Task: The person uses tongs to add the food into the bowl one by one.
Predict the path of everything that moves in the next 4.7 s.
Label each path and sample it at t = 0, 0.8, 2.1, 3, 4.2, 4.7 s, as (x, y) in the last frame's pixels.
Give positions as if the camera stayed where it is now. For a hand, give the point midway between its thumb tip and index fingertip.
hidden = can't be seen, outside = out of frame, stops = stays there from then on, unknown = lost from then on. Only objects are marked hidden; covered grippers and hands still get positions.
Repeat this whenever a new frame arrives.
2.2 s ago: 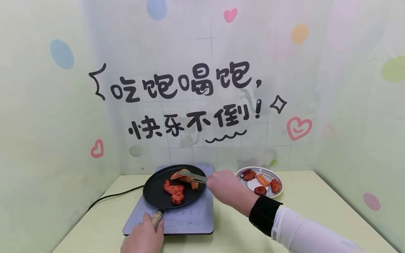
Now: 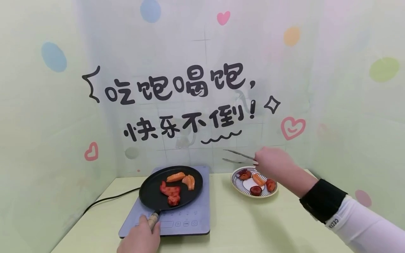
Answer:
metal tongs with red handles: (252, 160) (280, 180) (280, 189) (279, 185) (248, 180) (233, 184)
orange salmon slice: (258, 180) (258, 180) (258, 178) (258, 175) (224, 165) (207, 167)
right hand: (254, 169) (279, 189) (279, 197) (279, 193) (249, 191) (233, 196)

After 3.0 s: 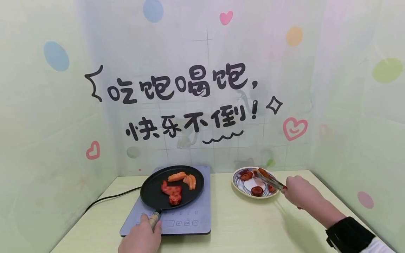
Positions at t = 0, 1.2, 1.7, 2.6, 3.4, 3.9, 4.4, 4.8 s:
metal tongs with red handles: (281, 186) (249, 180) (234, 184) (200, 200) (188, 210) (186, 214) stops
orange salmon slice: (259, 175) (226, 165) (208, 167) (168, 181) (154, 193) (154, 197) (156, 196) (159, 200)
right hand: (280, 194) (250, 191) (234, 196) (204, 214) (192, 224) (191, 227) stops

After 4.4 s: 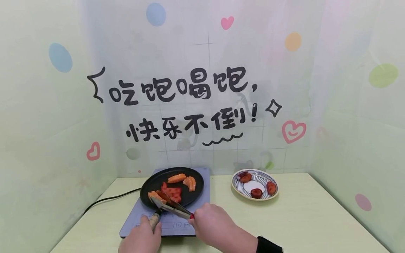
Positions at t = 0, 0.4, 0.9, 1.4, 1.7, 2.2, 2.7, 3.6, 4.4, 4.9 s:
metal tongs with red handles: (186, 213) (186, 214) (187, 210) (198, 206) (205, 203) (222, 194) (245, 179) (269, 182) (264, 189) (265, 188)
right hand: (190, 225) (190, 226) (191, 224) (200, 220) (206, 216) (221, 206) (242, 192) (265, 193) (261, 197) (261, 196)

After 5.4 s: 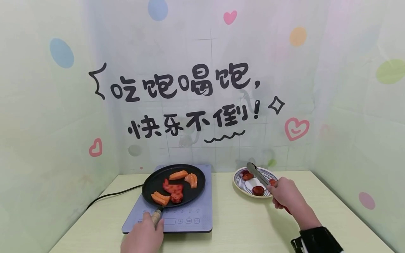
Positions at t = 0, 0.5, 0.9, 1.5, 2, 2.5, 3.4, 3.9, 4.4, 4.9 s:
metal tongs with red handles: (267, 184) (267, 185) (266, 187) (269, 185) (271, 183) (266, 187) (272, 185) (275, 178) (269, 177) (252, 186)
dark purple octopus tentacle: (245, 172) (245, 172) (245, 172) (245, 168) (246, 172) (246, 172) (245, 168) (242, 157) (229, 154) (206, 166)
right hand: (264, 194) (264, 194) (264, 196) (266, 193) (267, 192) (263, 194) (267, 192) (271, 184) (263, 183) (248, 194)

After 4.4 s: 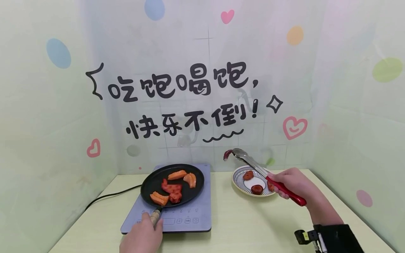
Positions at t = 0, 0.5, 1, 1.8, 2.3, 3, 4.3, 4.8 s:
metal tongs with red handles: (268, 176) (250, 185) (238, 196) (226, 204) (223, 202) (231, 208) (270, 177) (278, 182)
dark purple octopus tentacle: (228, 153) (205, 166) (192, 182) (187, 190) (185, 190) (189, 193) stops
right hand: (262, 182) (246, 193) (233, 203) (221, 212) (218, 209) (229, 217) (265, 187) (277, 190)

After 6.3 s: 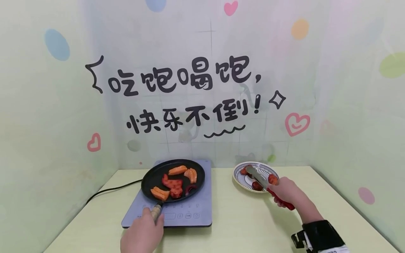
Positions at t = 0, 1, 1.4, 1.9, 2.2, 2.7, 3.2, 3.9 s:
metal tongs with red handles: (269, 188) (270, 175) (263, 169) (253, 174) (245, 176) (232, 185) (219, 194) (193, 197)
reddish-brown chicken wing piece: (246, 171) (247, 151) (234, 143) (220, 144) (212, 147) (198, 155) (183, 166) (160, 174)
right hand: (265, 191) (266, 182) (260, 180) (249, 183) (242, 186) (230, 193) (216, 202) (191, 206)

